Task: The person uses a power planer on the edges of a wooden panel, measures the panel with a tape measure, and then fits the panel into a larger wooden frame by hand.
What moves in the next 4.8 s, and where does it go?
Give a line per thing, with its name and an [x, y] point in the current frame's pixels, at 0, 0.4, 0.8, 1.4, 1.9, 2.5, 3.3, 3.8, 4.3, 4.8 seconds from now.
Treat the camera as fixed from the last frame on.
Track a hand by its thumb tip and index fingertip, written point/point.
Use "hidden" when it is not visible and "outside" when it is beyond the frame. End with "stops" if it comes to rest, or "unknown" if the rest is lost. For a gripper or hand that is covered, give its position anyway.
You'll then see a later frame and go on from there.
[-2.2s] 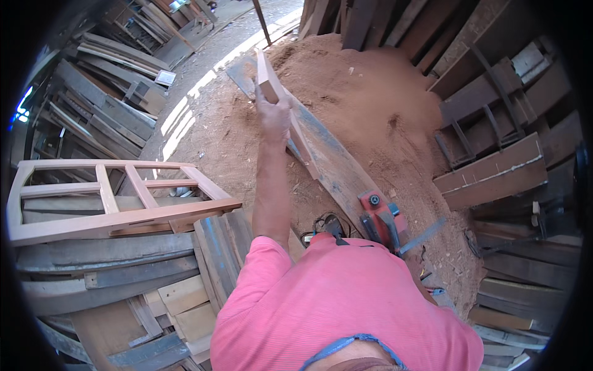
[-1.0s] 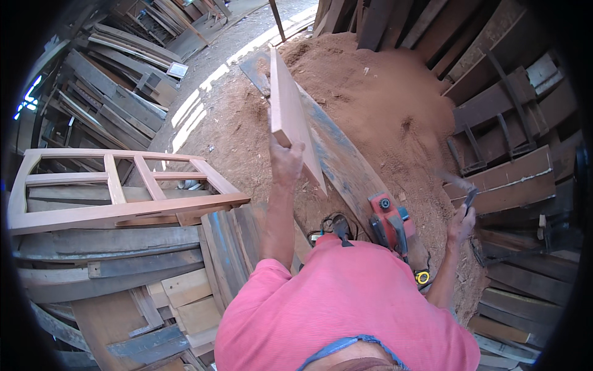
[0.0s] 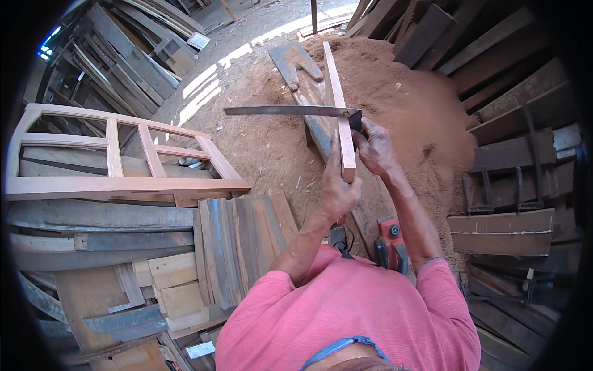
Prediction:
wooden panel: [337, 107] [344, 100] [348, 94] [350, 138] [349, 157] [342, 176] [346, 185] [341, 167] stops
metal try square: [304, 111] [458, 136] [439, 260] [420, 276] [442, 267] stops
left hand: [355, 175]/[337, 134] [376, 112]/[346, 80] [390, 100]/[354, 71] [379, 183]/[377, 143] [371, 229]/[376, 196] [313, 211]/[314, 213] [337, 248]/[323, 199] [327, 195]/[290, 152] [344, 196]/[304, 148] [339, 195]/[299, 148]
right hand: [352, 132]/[350, 125] [454, 161]/[452, 159] [428, 262]/[428, 263] [429, 261]/[432, 262] [381, 188]/[374, 190] [375, 206]/[368, 210] [381, 204]/[370, 206] [381, 179]/[372, 191] [387, 180]/[379, 192] [385, 179]/[378, 191]

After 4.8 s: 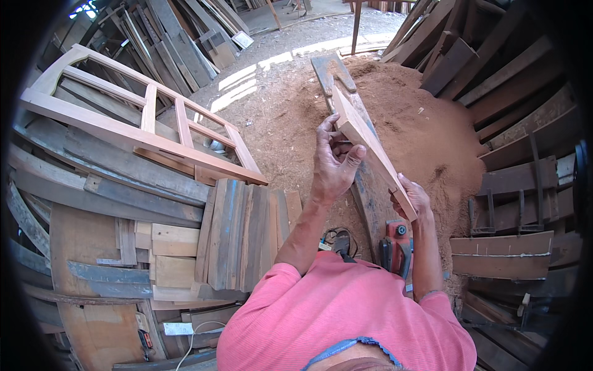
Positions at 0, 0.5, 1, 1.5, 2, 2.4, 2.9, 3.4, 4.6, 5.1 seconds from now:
wooden panel: [369, 148] [368, 151] [367, 150] [356, 175] [357, 179] [376, 161] [357, 125] [350, 100] [355, 108] [350, 95]
red power planer: [397, 247] [397, 247] [397, 247] [397, 247] [397, 247] [397, 247] [397, 247] [397, 247] [404, 121] [376, 124]
left hand: [366, 148]/[337, 116] [358, 160]/[328, 132] [357, 164]/[325, 135] [298, 167]/[321, 168] [316, 207]/[317, 195] [360, 219]/[350, 198] [381, 204]/[373, 179] [370, 150]/[357, 127] [375, 162]/[358, 137] [377, 168]/[365, 147]
right hand: [400, 174]/[391, 185] [413, 167]/[399, 172] [418, 160]/[403, 169] [400, 194]/[390, 198] [394, 211]/[388, 207] [392, 198]/[397, 195] [369, 166]/[375, 165] [405, 206]/[409, 205] [421, 135]/[411, 146] [387, 141]/[383, 156]

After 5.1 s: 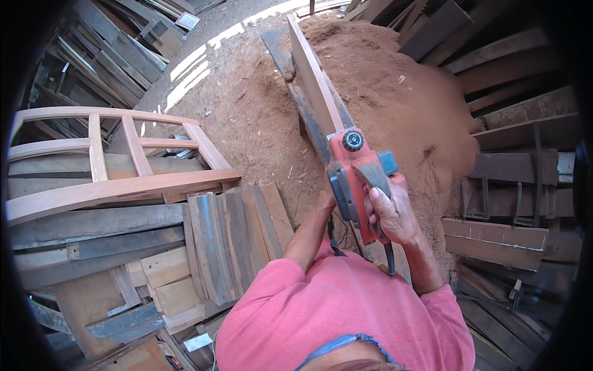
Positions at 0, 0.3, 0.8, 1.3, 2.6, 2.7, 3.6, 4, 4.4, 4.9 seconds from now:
wooden panel: [315, 83] [309, 69] [332, 126] [306, 70] [321, 103] [320, 103] [318, 94] [315, 88] [305, 67] [333, 131]
red power planer: [359, 184] [340, 125] [311, 60] [343, 135] [298, 32] [306, 38] [378, 179] [363, 191] [337, 117] [309, 60]
left hand: [358, 174]/[342, 148] [364, 172]/[351, 143] [353, 174]/[330, 147] [355, 168]/[343, 148] [353, 172]/[331, 150] [353, 172]/[329, 148] [357, 167]/[336, 145] [356, 173]/[346, 153] [360, 178]/[349, 156] [355, 175]/[329, 149]
right hand: [374, 187]/[367, 196] [350, 113]/[343, 123] [308, 31]/[303, 42] [344, 110]/[337, 117] [295, 5]/[296, 19] [310, 12]/[307, 24] [395, 174]/[383, 179] [375, 196]/[370, 205] [340, 95]/[338, 112] [305, 29]/[305, 44]

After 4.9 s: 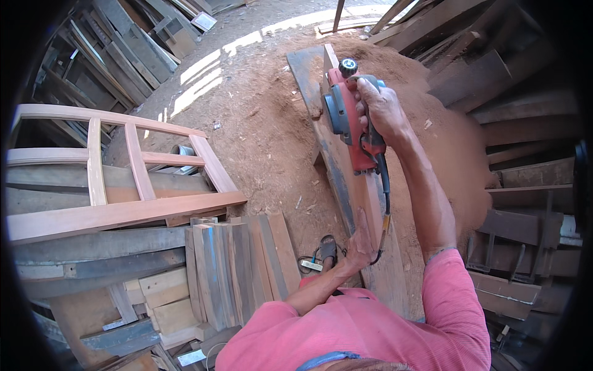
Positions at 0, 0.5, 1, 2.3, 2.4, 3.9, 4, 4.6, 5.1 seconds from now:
wooden panel: [361, 190] [356, 154] [353, 146] [350, 84] [349, 85] [348, 175] [349, 175] [345, 172] [349, 176]
red power planer: [354, 116] [339, 59] [409, 134] [391, 277] [391, 277] [393, 295] stops
left hand: [376, 237]/[355, 212] [375, 239]/[362, 214] [377, 236]/[362, 210] [398, 128]/[370, 85] [397, 129]/[368, 85] [366, 246]/[381, 233] [365, 247]/[381, 233] [361, 248]/[381, 234] [369, 261]/[377, 247]
right hand: [359, 80]/[353, 96] [341, 22]/[336, 33] [433, 99]/[416, 106] [390, 280]/[391, 284] [390, 280]/[391, 283] [404, 317]/[408, 318] [401, 322]/[406, 321] [389, 334]/[404, 336] [400, 328]/[407, 333]

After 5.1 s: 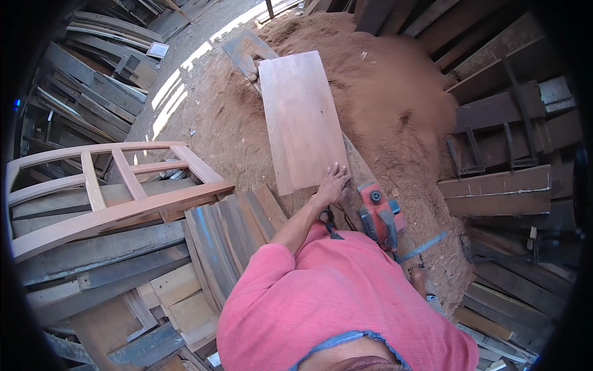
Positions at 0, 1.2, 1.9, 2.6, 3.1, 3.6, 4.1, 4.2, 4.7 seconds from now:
wooden panel: [302, 121] [302, 122] [302, 122] [302, 122] [303, 122] [309, 153] stops
yellow tape measure: hidden [325, 173] [363, 144] [364, 145] [354, 139] [344, 101] [350, 99] stops
left hand: [345, 190]/[348, 173] [324, 179]/[326, 179] [275, 169]/[274, 170] [274, 171]/[273, 173] [276, 160]/[274, 164] [272, 196]/[269, 198] stops
right hand: [415, 264]/[426, 268] [332, 187]/[333, 170] [366, 159]/[371, 144] [368, 162]/[372, 146] [359, 153]/[357, 144] [354, 115]/[354, 110] stops

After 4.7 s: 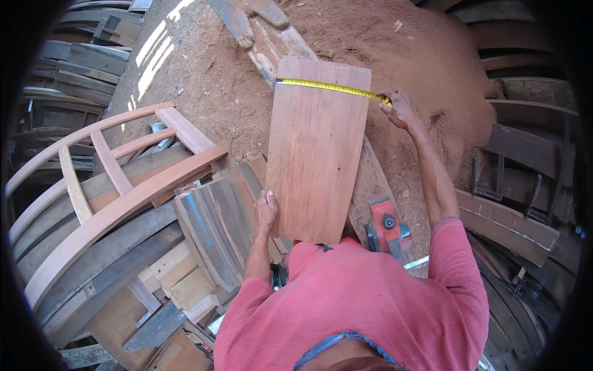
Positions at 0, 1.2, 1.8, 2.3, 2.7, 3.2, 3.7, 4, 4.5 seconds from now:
wooden panel: [317, 148] [240, 121] [351, 141] [376, 174] [350, 187] [344, 182] [358, 175] [351, 186] [307, 188]
yellow tape measure: [385, 100] [355, 157] hidden hidden hidden hidden hidden hidden [346, 274]
left hand: [270, 192]/[266, 192] [203, 182]/[207, 162] [275, 170]/[267, 161] [302, 186]/[300, 171] [289, 201]/[304, 183] [303, 199]/[302, 176] [311, 174]/[316, 159] [316, 218]/[323, 203] [295, 193]/[317, 193]
right hand: [382, 106]/[382, 96] [335, 152]/[338, 143] [392, 133]/[404, 110] [432, 174]/[421, 156] [421, 194]/[401, 181] [432, 198]/[407, 185] [426, 217]/[406, 198] [417, 234]/[391, 207] [296, 305]/[333, 228]

